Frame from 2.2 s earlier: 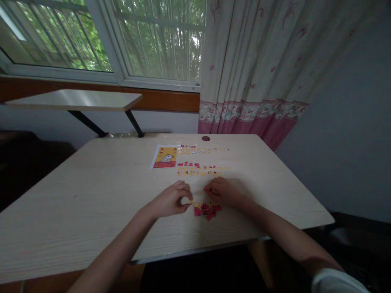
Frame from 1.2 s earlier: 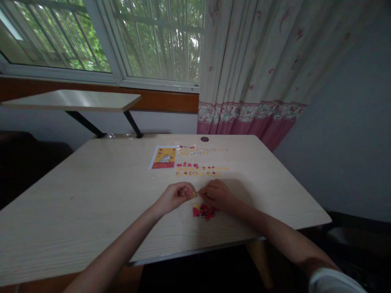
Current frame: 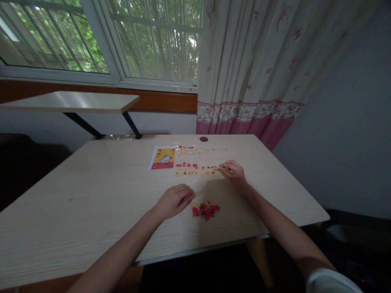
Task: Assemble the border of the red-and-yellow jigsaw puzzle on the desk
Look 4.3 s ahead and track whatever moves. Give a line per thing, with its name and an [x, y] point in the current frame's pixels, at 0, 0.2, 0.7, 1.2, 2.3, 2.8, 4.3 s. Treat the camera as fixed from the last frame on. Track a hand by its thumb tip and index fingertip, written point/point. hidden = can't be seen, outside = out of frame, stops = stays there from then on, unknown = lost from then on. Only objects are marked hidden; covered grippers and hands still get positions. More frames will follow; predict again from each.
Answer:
yellow puzzle piece: [216, 167] [216, 167] [214, 151] stops
yellow puzzle piece: [211, 203] [211, 203] [211, 203] [211, 203] [211, 201] [212, 199] [216, 169]
right hand: [220, 168]/[219, 168] [220, 167]/[219, 167] [214, 153]/[215, 153] [213, 155]/[212, 155] [212, 199]/[210, 197] [214, 199]/[213, 198] [221, 170]/[220, 171]

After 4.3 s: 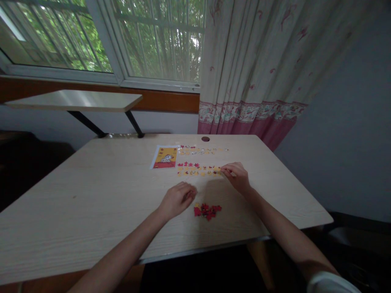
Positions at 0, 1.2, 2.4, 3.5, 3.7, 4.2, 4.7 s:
yellow puzzle piece: [218, 169] [220, 152] stops
red and yellow puzzle piece: [197, 209] [197, 209] [199, 203] [201, 194] [201, 195] [214, 174] [212, 172]
left hand: [193, 194]/[195, 196] [193, 194]/[194, 197] [198, 202]/[200, 201] [197, 192]/[197, 196] stops
right hand: [222, 170]/[221, 171] [222, 153]/[221, 154] [205, 201]/[204, 200] [205, 197]/[200, 192] [204, 200]/[201, 194] [214, 178]/[215, 172] [212, 175]/[213, 170]

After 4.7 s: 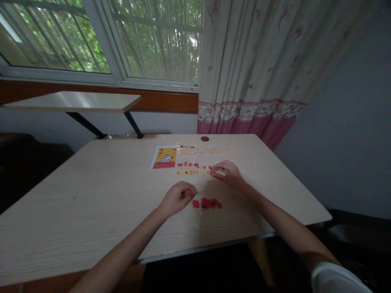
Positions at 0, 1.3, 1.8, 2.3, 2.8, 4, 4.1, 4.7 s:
red and yellow puzzle piece: [211, 172] [204, 163] stops
red puzzle piece: [195, 203] [195, 203] [196, 205] [196, 205] [191, 200] [197, 187] [198, 185] [210, 170]
left hand: [194, 192]/[195, 196] [194, 199]/[195, 199] [196, 207]/[197, 205] [197, 204]/[198, 206] [195, 202]/[196, 203] [195, 189]/[194, 192] [195, 188]/[195, 191] [194, 192]/[194, 196]
right hand: [212, 174]/[213, 170] [205, 163]/[204, 163] [207, 188]/[205, 189] [205, 191]/[203, 192] [205, 193]/[202, 194] [199, 190]/[199, 186] [201, 188]/[201, 184] [212, 174]/[213, 170]

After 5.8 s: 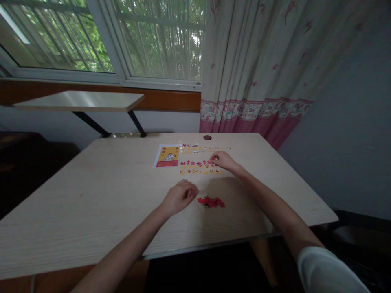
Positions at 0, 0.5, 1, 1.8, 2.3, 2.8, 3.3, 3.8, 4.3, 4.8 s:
red puzzle piece: [201, 200] [201, 200] [201, 196] [221, 167] [221, 165] [216, 163] stops
left hand: [196, 193]/[197, 195] [200, 203]/[202, 198] [200, 198]/[201, 194] [199, 197]/[200, 189] [199, 199]/[200, 193] [199, 198]/[200, 194] [197, 203]/[200, 198] [195, 203]/[198, 202] [198, 195]/[197, 195] [199, 195]/[199, 193]
right hand: [210, 162]/[211, 162] [213, 169]/[213, 169] [207, 195]/[207, 194] [224, 169]/[224, 169] [224, 166]/[224, 166] [218, 162]/[218, 163] [220, 165]/[220, 166] [209, 190]/[208, 190] [206, 195]/[205, 194] [207, 194]/[207, 193]

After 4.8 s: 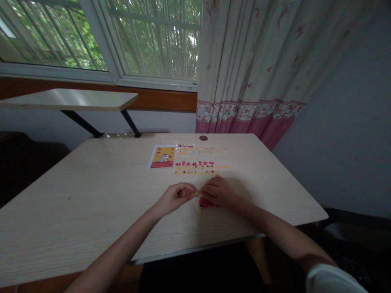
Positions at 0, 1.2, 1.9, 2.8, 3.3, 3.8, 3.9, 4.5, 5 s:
yellow puzzle piece with red spot: [197, 194] [219, 167] [225, 150] stops
red puzzle piece: hidden [203, 200] [203, 200] [203, 200] [203, 196] [204, 189] [204, 189] [220, 169] [220, 162]
left hand: [195, 196]/[194, 194] [190, 196]/[193, 198] [190, 197]/[192, 198] [202, 203]/[204, 202] [203, 197]/[204, 198] [200, 190]/[200, 193] [201, 190]/[200, 193] [202, 200]/[202, 196] [202, 200]/[202, 197]
right hand: [202, 195]/[202, 194] [222, 167]/[222, 167] [225, 152]/[225, 152] [212, 205]/[209, 202] [208, 195]/[209, 194] [208, 190]/[209, 190] [208, 191]/[208, 191] [223, 170]/[223, 171] [222, 163]/[222, 162]

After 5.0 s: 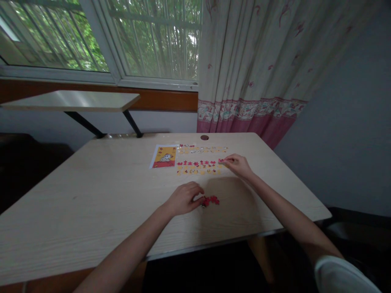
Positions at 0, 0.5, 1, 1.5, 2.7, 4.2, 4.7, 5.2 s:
red puzzle piece: [207, 199] [207, 199] [207, 199] [205, 199] [204, 184] [207, 149] [201, 144] [199, 145]
left hand: [204, 199]/[204, 196] [203, 199]/[203, 198] [204, 201]/[205, 199] [205, 205]/[206, 200] [200, 186]/[200, 189] [200, 194]/[200, 197] stops
right hand: [224, 162]/[224, 162] [223, 162]/[223, 162] [222, 167]/[221, 167] [215, 203]/[212, 199] [208, 185]/[208, 185] [210, 150]/[210, 150] [203, 144]/[203, 145] [203, 149]/[201, 149]

